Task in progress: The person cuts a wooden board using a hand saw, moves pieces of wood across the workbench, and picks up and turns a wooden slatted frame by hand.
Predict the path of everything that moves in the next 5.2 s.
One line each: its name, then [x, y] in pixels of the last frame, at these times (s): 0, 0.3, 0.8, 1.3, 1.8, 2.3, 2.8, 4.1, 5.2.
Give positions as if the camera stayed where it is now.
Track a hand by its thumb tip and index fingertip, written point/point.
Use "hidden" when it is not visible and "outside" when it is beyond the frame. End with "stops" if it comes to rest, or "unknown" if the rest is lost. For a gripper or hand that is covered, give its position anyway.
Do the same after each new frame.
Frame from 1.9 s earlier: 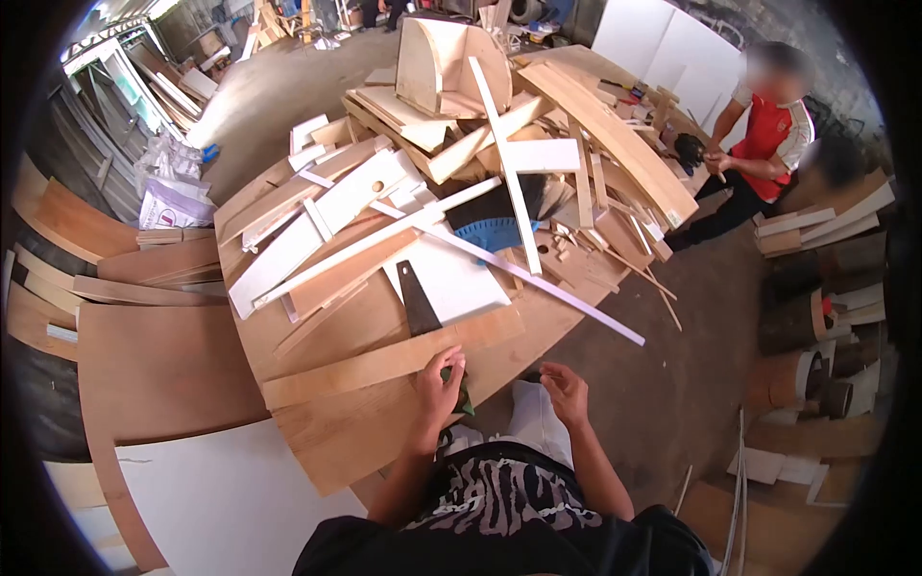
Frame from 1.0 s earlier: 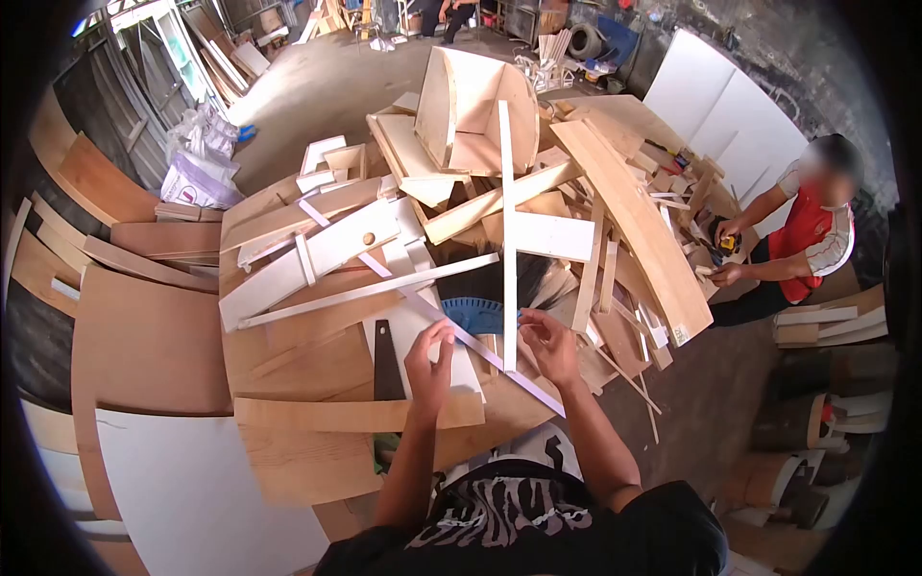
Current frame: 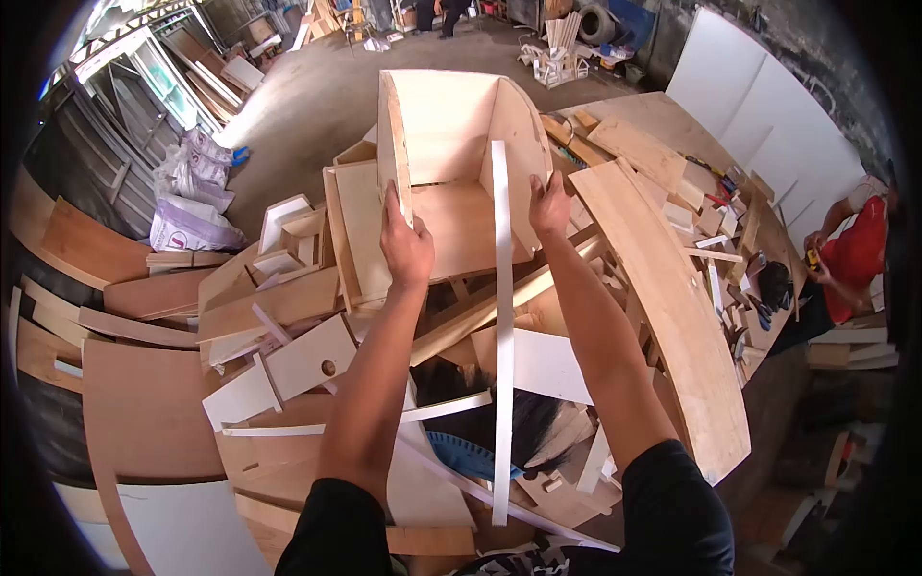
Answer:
open plywood box with rounded sides: [458, 176] [465, 176] [342, 170] [252, 285] [291, 346] [525, 272] [569, 300] stops
long thin white strip: [506, 331] [506, 331] [506, 331] [506, 331] [506, 331] [506, 331] [506, 331] [548, 371] [435, 426]
left hand: [410, 215]/[389, 180] [410, 242]/[385, 204] [329, 335]/[296, 321] [282, 463]/[245, 447] [311, 469]/[279, 454] [452, 405]/[413, 379] [499, 422]/[463, 393] [445, 546]/[439, 526] outside
right hand: [531, 173]/[547, 183] [545, 195]/[554, 201] [512, 206]/[521, 193] [432, 330]/[452, 296] [411, 367]/[425, 336] [650, 319]/[662, 304] [674, 359]/[679, 357] [517, 548]/[542, 540] [471, 505]/[471, 486]

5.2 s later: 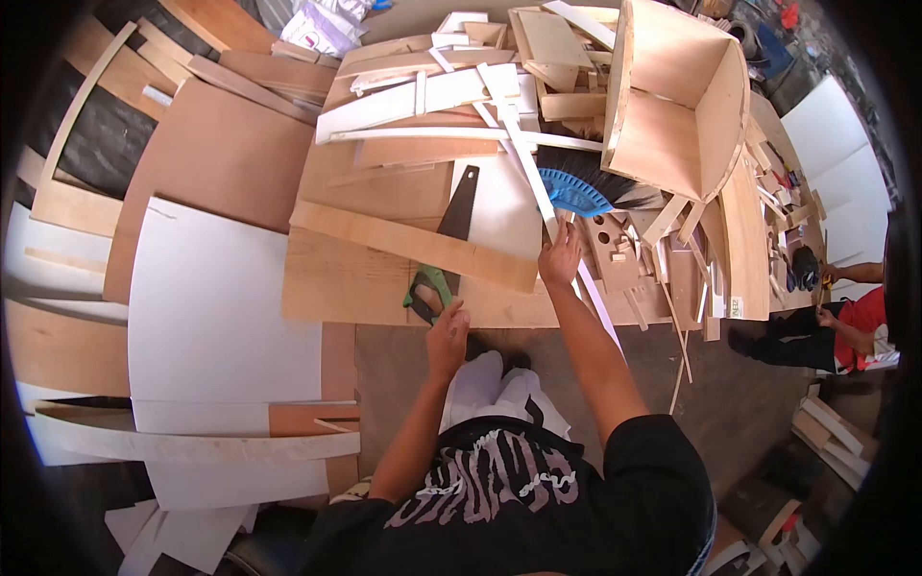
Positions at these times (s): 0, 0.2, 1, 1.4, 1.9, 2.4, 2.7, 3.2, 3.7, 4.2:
left hand: [464, 315]/[458, 301] [469, 320]/[464, 305] [279, 333]/[278, 320] [262, 290]/[267, 283] [274, 227]/[281, 222] [341, 215]/[349, 216] [335, 197]/[344, 199] [334, 148]/[343, 151] [342, 93]/[349, 96] [345, 61]/[352, 63]
right hand: [548, 244]/[563, 215] [548, 258]/[564, 230] [334, 335]/[339, 323] [320, 296]/[327, 287] [324, 251]/[333, 245] [346, 257]/[357, 258] [334, 236]/[346, 239] [331, 208]/[342, 213] [327, 123]/[337, 127] [340, 86]/[349, 89]

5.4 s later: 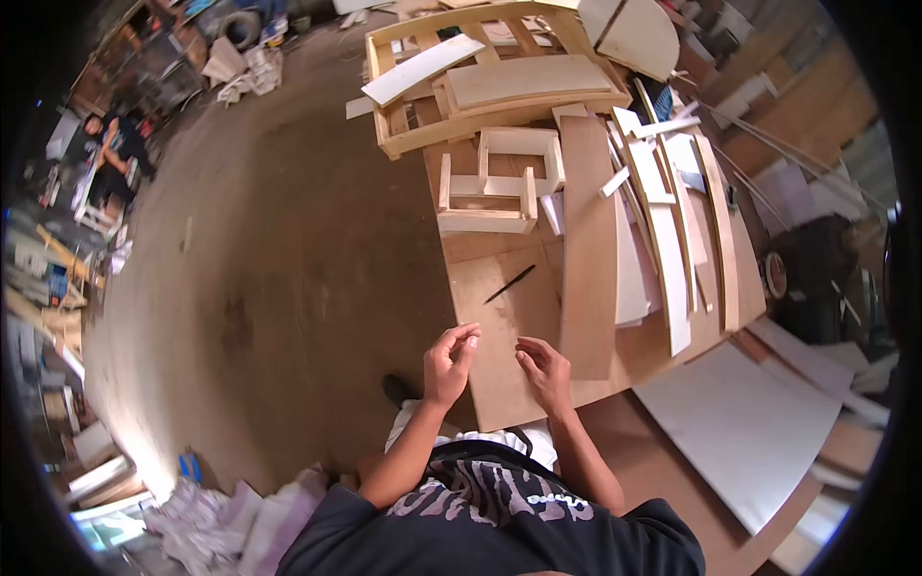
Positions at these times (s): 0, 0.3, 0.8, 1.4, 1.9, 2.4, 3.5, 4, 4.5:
long narrow wooden box: [526, 82] [526, 82] [526, 82] [526, 82] [528, 91] [532, 81] [602, 294] [595, 304] [593, 315]
left hand: [473, 339]/[474, 328] [373, 339]/[379, 330] [351, 263]/[360, 254] [405, 107]/[411, 101] [471, 75]/[471, 68] [458, 62]/[465, 54] [516, 255]/[547, 233] [508, 296]/[535, 281] [507, 185]/[524, 172]
right hand: [518, 352]/[520, 339] [421, 348]/[428, 334] [412, 281]/[423, 272] [483, 126]/[506, 131] [509, 108]/[527, 125] [510, 113]/[520, 123] [563, 343]/[570, 342] [548, 340]/[556, 352] [549, 226]/[567, 226]

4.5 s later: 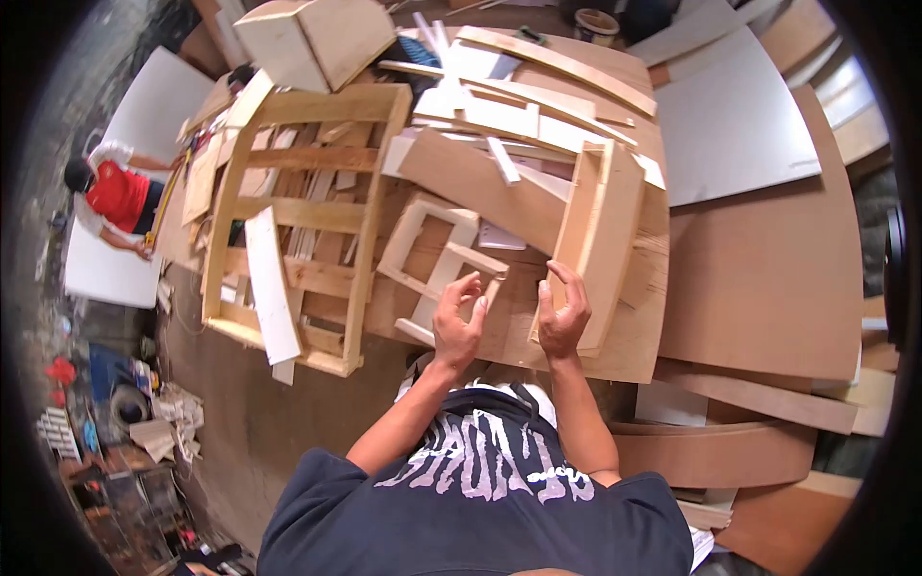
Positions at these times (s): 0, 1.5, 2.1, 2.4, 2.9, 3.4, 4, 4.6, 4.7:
white rectangular board: [271, 285] [303, 268] [551, 279] [566, 251] [525, 211] [539, 215] [569, 212] stops
left hand: [483, 298]/[476, 274] [281, 322]/[281, 301] [498, 346]/[502, 311] [526, 308]/[525, 274] [486, 288]/[475, 262] [461, 320]/[451, 294] [277, 328]/[274, 313] [215, 298]/[203, 291] [214, 298]/[212, 294]
right hand: [549, 283]/[556, 264] [302, 308]/[318, 293] [544, 340]/[569, 328] [569, 304]/[589, 292] [515, 247]/[548, 237] [496, 278]/[526, 257] [337, 325]/[353, 299] [352, 329]/[364, 322] [350, 332]/[363, 326]

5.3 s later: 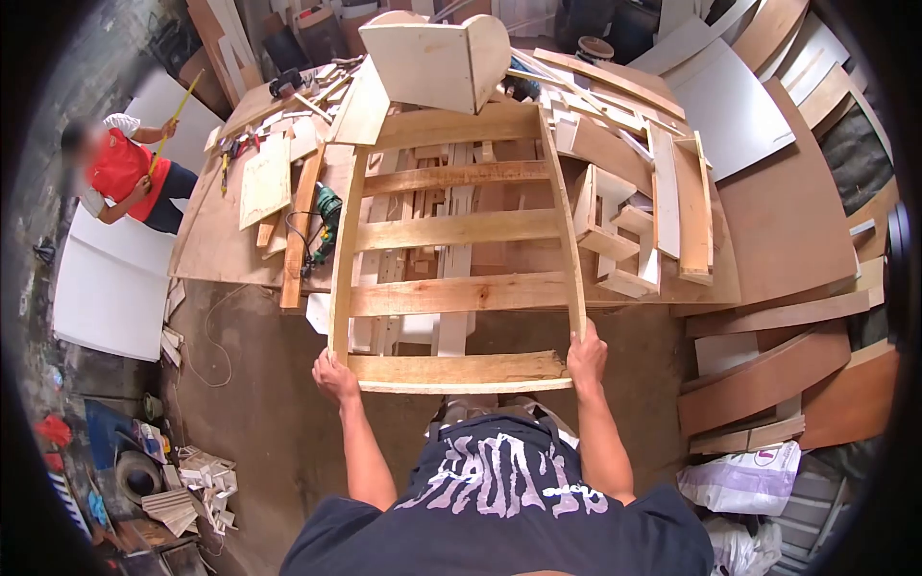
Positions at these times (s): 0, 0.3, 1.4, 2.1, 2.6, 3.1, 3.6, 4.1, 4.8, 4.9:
open plywood box with rounded sides: [435, 62] [435, 62] [435, 62] [426, 71] [485, 41] [521, 54] [539, 65] [531, 61] stops
long wide pale plank: [360, 104] [360, 104] [360, 104] [360, 104] [360, 104] [360, 104] [360, 104] [360, 104] [359, 87] [349, 88]
left hand: [332, 352]/[327, 347] [349, 369]/[334, 361] [397, 205]/[391, 185] [431, 71]/[413, 72] [495, 58]/[477, 34] [474, 108]/[474, 82] [439, 131]/[438, 114] [342, 166]/[337, 151] [330, 150]/[327, 142] [314, 143]/[310, 133]
right hand: [574, 332]/[583, 317] [576, 341]/[584, 324] [451, 203]/[468, 156] [456, 46]/[452, 32] [509, 34]/[508, 23] [559, 44]/[559, 38] [562, 96]/[566, 89] [411, 135]/[419, 125] [352, 142]/[365, 136] [337, 145]/[352, 139]

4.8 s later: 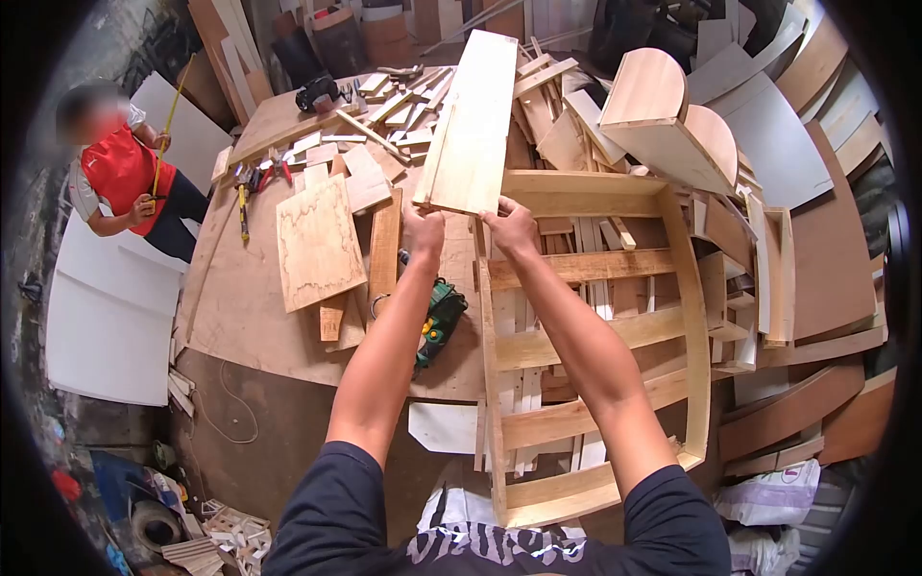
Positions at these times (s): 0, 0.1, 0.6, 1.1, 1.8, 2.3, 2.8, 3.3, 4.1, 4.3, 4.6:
wooden slatted frame: [594, 338] [594, 338] [594, 338] [594, 338] [587, 338] [577, 325] [574, 326] [574, 353] [763, 367] [784, 346] [802, 324]
long wide pale plank: [473, 122] [459, 121] [453, 135] [480, 124] stops
left hand: [436, 213]/[426, 198] [416, 204]/[402, 184] [396, 226]/[393, 208] [492, 390]/[475, 356] [539, 459]/[541, 437] [495, 451]/[475, 435] [484, 468]/[468, 446] [470, 527]/[458, 511] [702, 512]/[702, 502] [743, 467]/[745, 455] [783, 417]/[784, 405]
right hand: [479, 210]/[489, 198] [457, 212]/[470, 200] [423, 226]/[441, 215] [618, 377]/[629, 357] [689, 403]/[712, 380] [683, 399]/[694, 374] [685, 404]/[693, 378] [702, 438]/[713, 409] [808, 450]/[819, 432] [821, 430]/[828, 416] [838, 400]/[841, 390]

